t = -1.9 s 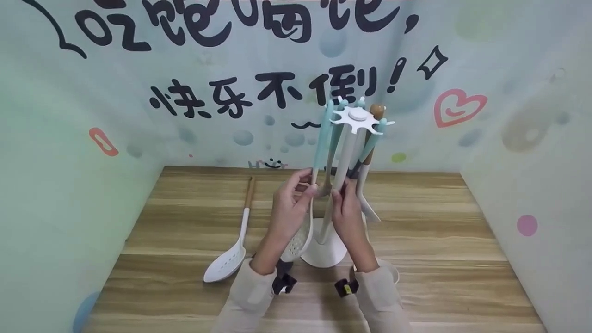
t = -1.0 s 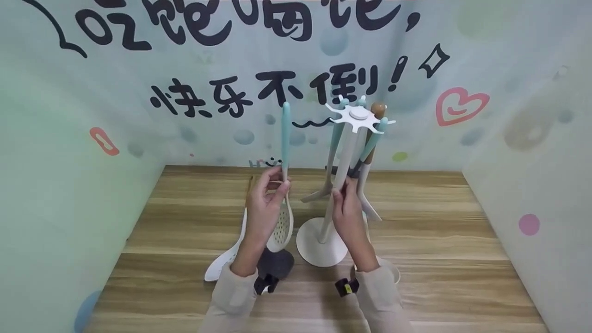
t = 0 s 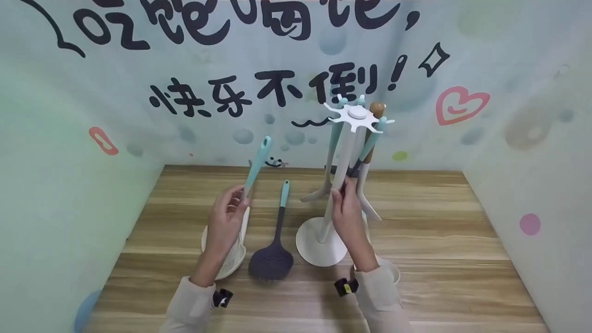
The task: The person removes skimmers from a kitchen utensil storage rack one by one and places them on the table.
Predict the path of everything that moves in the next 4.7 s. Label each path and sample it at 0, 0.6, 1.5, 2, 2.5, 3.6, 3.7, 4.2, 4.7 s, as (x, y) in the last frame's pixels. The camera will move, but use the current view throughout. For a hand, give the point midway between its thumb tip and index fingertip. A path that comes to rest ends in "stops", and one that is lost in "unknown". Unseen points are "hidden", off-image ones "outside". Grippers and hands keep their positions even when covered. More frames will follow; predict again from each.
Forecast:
white skimmer with teal handle: (241, 203) (217, 210) (195, 217) (197, 219) (201, 225) (207, 232) (207, 232) (208, 232) (205, 236)
left hand: (246, 187) (220, 190) (195, 194) (196, 197) (207, 208) (220, 221) (220, 221) (223, 219) (242, 204)

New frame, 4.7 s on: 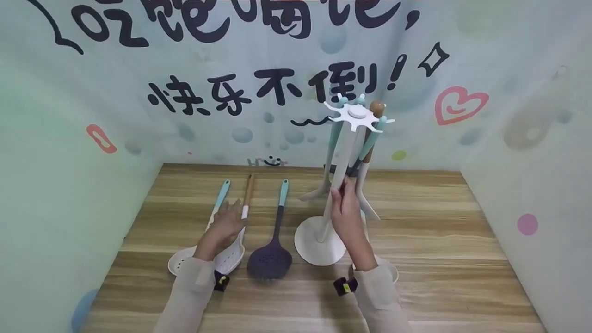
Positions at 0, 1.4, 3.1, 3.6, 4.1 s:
left hand: (241, 203) (327, 133) (385, 157) (391, 154) (341, 149)

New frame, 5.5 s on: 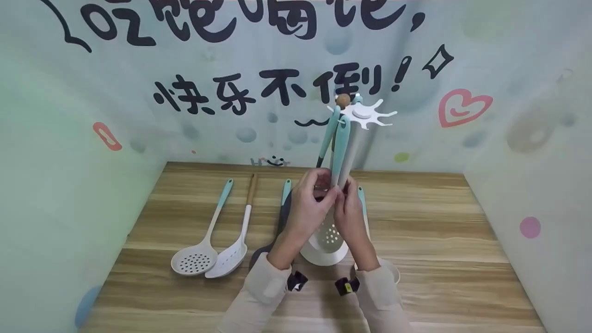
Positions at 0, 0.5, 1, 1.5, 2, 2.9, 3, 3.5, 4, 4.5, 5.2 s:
white skimmer with teal handle: (333, 191) (331, 191) (326, 194) (301, 196) (270, 195) (214, 199) (206, 199) (175, 203) (156, 206) (158, 213) (170, 217)
left hand: (334, 175) (332, 177) (325, 178) (300, 181) (269, 178) (215, 181) (208, 181) (178, 185) (156, 187) (159, 194) (177, 197)

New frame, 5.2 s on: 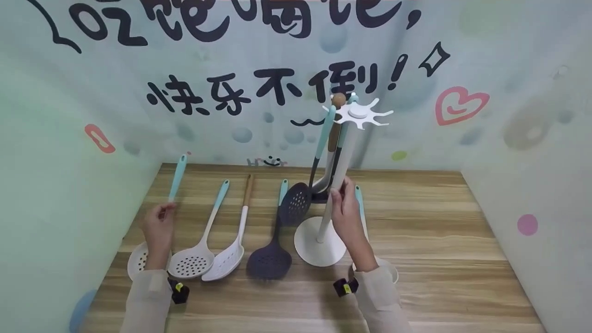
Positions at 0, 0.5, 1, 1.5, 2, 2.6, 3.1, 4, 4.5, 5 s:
white skimmer with teal handle: (165, 220) (170, 227) (174, 229) (176, 231) (174, 233) stops
left hand: (172, 199) (180, 204) (190, 205) (194, 211) (195, 214) (204, 196) (228, 174) (313, 169) (335, 162) (342, 152)

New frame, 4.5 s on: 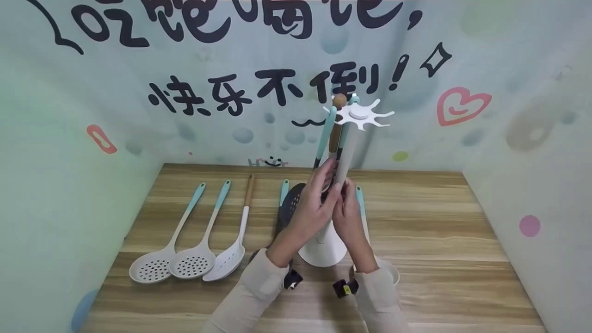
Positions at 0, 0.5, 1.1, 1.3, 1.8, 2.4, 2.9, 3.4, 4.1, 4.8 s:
left hand: (336, 163) (343, 153) (349, 154) stops
right hand: (335, 176) (335, 176) (337, 180) (340, 183) (369, 163) (390, 100) (377, 101) (380, 103) (385, 112) (382, 127)

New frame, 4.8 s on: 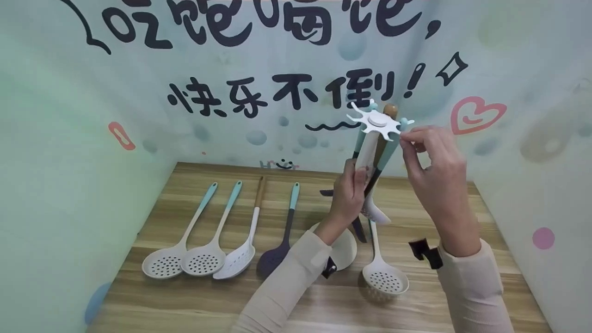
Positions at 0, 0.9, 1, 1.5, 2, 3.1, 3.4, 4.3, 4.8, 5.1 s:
dark skimmer with teal handle: (353, 159) (353, 159) (353, 159) (353, 159) (353, 159) (366, 198) (365, 199) (366, 206) (367, 207) (375, 209)
right hand: (400, 133) (374, 140) (372, 140) (389, 143) (391, 173) (369, 186) (368, 190) (371, 197) (375, 199) (385, 202)

